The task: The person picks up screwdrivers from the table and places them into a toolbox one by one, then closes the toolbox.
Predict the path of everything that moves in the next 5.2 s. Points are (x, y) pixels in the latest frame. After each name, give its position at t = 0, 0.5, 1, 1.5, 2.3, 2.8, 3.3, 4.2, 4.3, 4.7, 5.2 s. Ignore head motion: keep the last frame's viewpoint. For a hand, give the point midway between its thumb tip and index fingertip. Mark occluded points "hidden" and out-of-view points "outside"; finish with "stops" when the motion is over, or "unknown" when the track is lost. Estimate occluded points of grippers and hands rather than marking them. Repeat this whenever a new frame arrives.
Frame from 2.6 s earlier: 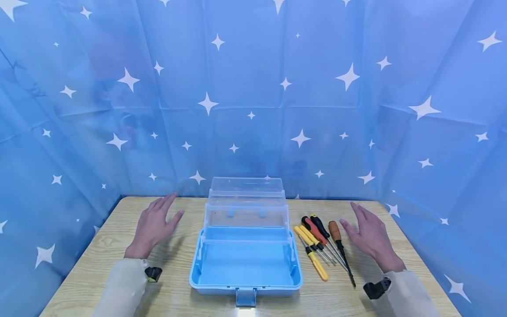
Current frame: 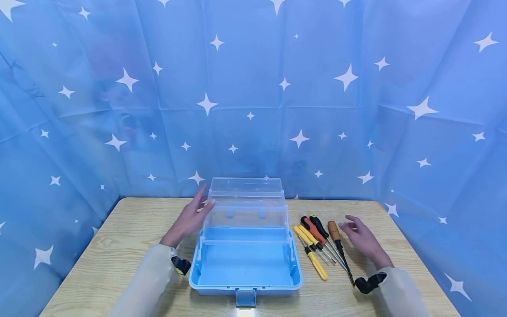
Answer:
right hand: (351, 221) (347, 220) (343, 220) (340, 220) (338, 221) (338, 223) (339, 223) (339, 219) (339, 219) (339, 216) (334, 209)

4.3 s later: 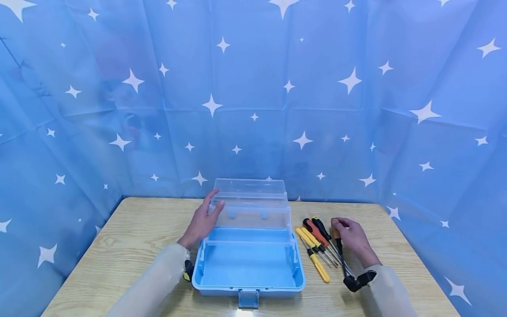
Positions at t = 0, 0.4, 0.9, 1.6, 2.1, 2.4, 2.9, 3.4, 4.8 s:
wooden-handled screwdriver: (338, 239) (339, 237) (337, 234) (336, 232) (337, 231) (334, 229) (331, 225) (326, 222) (305, 219)
right hand: (341, 221) (341, 218) (337, 211) (334, 208) (333, 206) (329, 205) (326, 203) (320, 201) (297, 205)

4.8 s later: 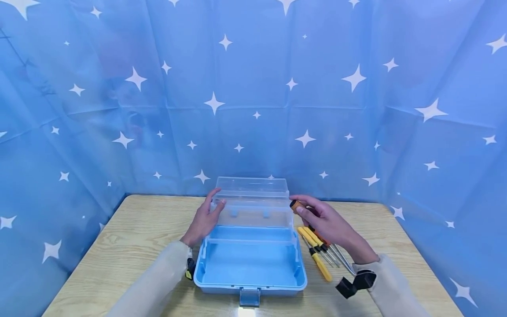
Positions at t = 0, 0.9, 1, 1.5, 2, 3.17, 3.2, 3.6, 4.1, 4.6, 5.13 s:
wooden-handled screwdriver: (307, 218) (290, 219) (288, 219) (277, 226) (263, 237) (240, 265) (240, 265) (241, 267) (241, 271) stops
right hand: (300, 204) (281, 209) (278, 210) (266, 220) (250, 234) (227, 265) (227, 265) (228, 267) (228, 272) stops

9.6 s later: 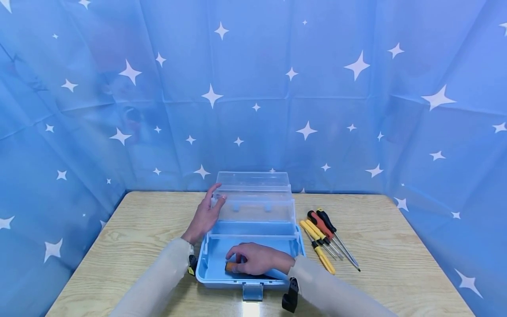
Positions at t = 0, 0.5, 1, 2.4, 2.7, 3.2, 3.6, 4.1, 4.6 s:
right hand: (235, 265) (238, 266) (241, 268) (260, 249) (270, 239) (290, 222) (311, 213) (331, 205) (334, 204)

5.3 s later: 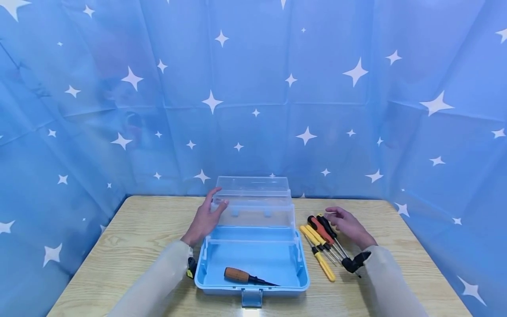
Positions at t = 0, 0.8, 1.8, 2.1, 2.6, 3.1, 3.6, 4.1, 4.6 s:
black-handled screwdriver: (332, 232) (333, 233) (334, 231) (336, 230) (339, 229) (341, 228) stops
right hand: (331, 213) (329, 218) (332, 214) (334, 212) (339, 212) (340, 210) stops

